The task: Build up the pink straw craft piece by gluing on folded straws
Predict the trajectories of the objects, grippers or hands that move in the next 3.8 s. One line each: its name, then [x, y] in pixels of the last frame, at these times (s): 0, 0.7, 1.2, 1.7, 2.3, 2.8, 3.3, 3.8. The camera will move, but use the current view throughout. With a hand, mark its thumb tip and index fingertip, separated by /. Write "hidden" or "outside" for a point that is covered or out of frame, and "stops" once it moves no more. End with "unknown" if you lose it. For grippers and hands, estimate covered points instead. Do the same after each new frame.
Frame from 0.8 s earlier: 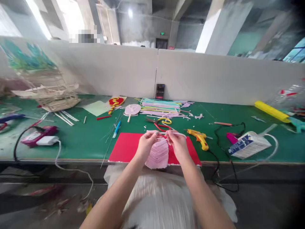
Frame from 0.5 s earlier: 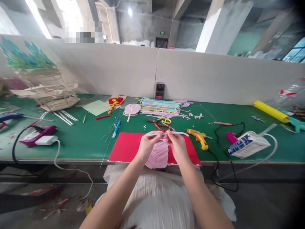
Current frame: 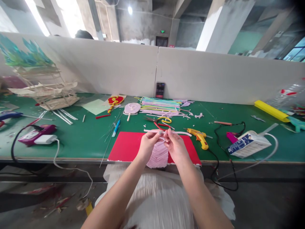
pale pink straw: [165, 132] [160, 132] [161, 134] [160, 135] [161, 138] [159, 134] [161, 141] [162, 134]
left hand: [161, 132]/[162, 133] [160, 132]/[159, 134] [161, 133]/[160, 138] [161, 134]/[161, 138] [162, 136]/[161, 140] [152, 130]/[153, 133] [157, 133]/[159, 139] [165, 136]/[160, 145]
right hand: [168, 130]/[166, 134] [162, 131]/[163, 135] [161, 133]/[164, 138] [161, 133]/[164, 138] [162, 134]/[163, 136] [168, 131]/[168, 135] [168, 131]/[167, 132] [166, 132]/[164, 134]

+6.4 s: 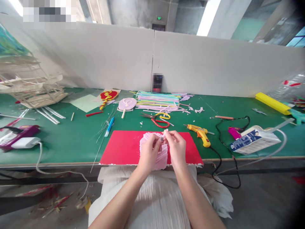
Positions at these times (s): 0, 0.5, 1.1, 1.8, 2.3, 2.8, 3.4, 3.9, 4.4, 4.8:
pale pink straw: [163, 135] [163, 135] [163, 135] [162, 135] [164, 135] [164, 135] [163, 137] [166, 138] [165, 140] [166, 142]
left hand: [162, 139]/[161, 145] [160, 141]/[161, 145] [160, 140]/[160, 146] [160, 139]/[158, 146] [161, 140]/[161, 145] [161, 141]/[161, 146] [162, 138]/[163, 146] [165, 141]/[164, 148] [163, 141]/[163, 151] [165, 144]/[163, 153]

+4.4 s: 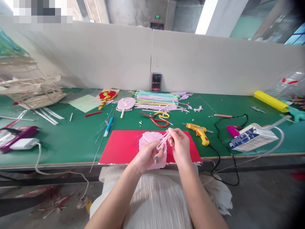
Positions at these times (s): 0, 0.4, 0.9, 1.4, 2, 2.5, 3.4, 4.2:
pale pink straw: [164, 139] [165, 141] [166, 141] [167, 139] [167, 139] [167, 139] [180, 134] [164, 136]
left hand: [162, 140]/[162, 149] [163, 143]/[162, 152] [165, 143]/[164, 152] [164, 142]/[164, 151] [165, 144]/[163, 152] [166, 143]/[163, 152] [161, 138]/[167, 136] [160, 137]/[158, 144]
right hand: [169, 128]/[168, 133] [169, 128]/[168, 133] [170, 129]/[170, 134] [172, 128]/[172, 132] [172, 127]/[172, 132] [172, 128]/[172, 132] [187, 125]/[186, 128] [170, 128]/[168, 134]

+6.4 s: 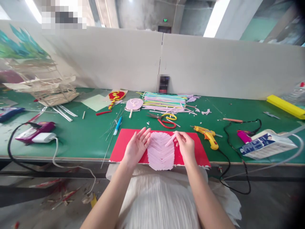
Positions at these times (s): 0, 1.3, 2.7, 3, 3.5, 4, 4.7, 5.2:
pale pink straw: [171, 139] [147, 135] [163, 141] [163, 144] [156, 139] [162, 141] stops
left hand: [138, 132]/[145, 128] [148, 134]/[149, 137] [163, 142]/[162, 141] [161, 143]/[162, 143] [158, 138]/[157, 139] [162, 140]/[161, 140] [165, 141]/[161, 144] [163, 140]/[161, 143]
right hand: [176, 133]/[175, 134] [172, 132]/[171, 136] [168, 134]/[167, 139] [168, 134]/[166, 140] [198, 139]/[192, 158] [189, 136]/[179, 151] [183, 134]/[177, 150] [180, 132]/[180, 144]

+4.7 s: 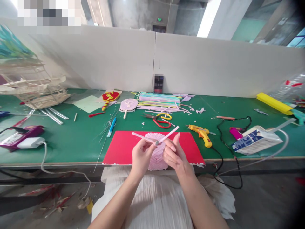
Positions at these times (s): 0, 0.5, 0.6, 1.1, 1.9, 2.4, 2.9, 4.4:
pale pink straw: [157, 142] [156, 142] [156, 142] [156, 141] [156, 142] [156, 142] [155, 142] [141, 135]
left hand: [158, 142]/[155, 145] [157, 141]/[155, 144] [157, 141]/[155, 144] [157, 140]/[155, 143] [157, 141]/[155, 144] [156, 141]/[154, 143] [156, 141]/[154, 143] [140, 134]/[140, 137]
right hand: [177, 134]/[171, 150] [173, 132]/[174, 144] [173, 132]/[174, 145] [177, 135]/[174, 151] [176, 135]/[177, 144] [173, 135]/[176, 142] [180, 133]/[179, 147] [182, 128]/[158, 126]

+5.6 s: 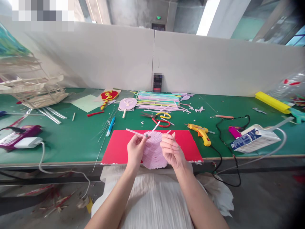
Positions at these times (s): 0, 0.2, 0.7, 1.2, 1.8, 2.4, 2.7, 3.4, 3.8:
pale pink straw: [147, 137] [147, 137] [148, 137] [148, 137] [141, 136] [156, 131] [157, 133] [158, 138] [156, 140]
left hand: [148, 135]/[146, 140] [148, 135]/[146, 140] [148, 136]/[146, 140] [149, 137]/[146, 141] [141, 135]/[140, 138] [157, 130]/[154, 134] [158, 132]/[155, 136] [157, 136]/[157, 140] [144, 142]/[148, 136]
right hand: [170, 132]/[174, 139] [172, 129]/[175, 135] [176, 129]/[178, 134] [175, 130]/[178, 133] [180, 129]/[183, 140] [173, 130]/[174, 148] [173, 129]/[175, 149] [166, 132]/[166, 133] [163, 133]/[163, 136]

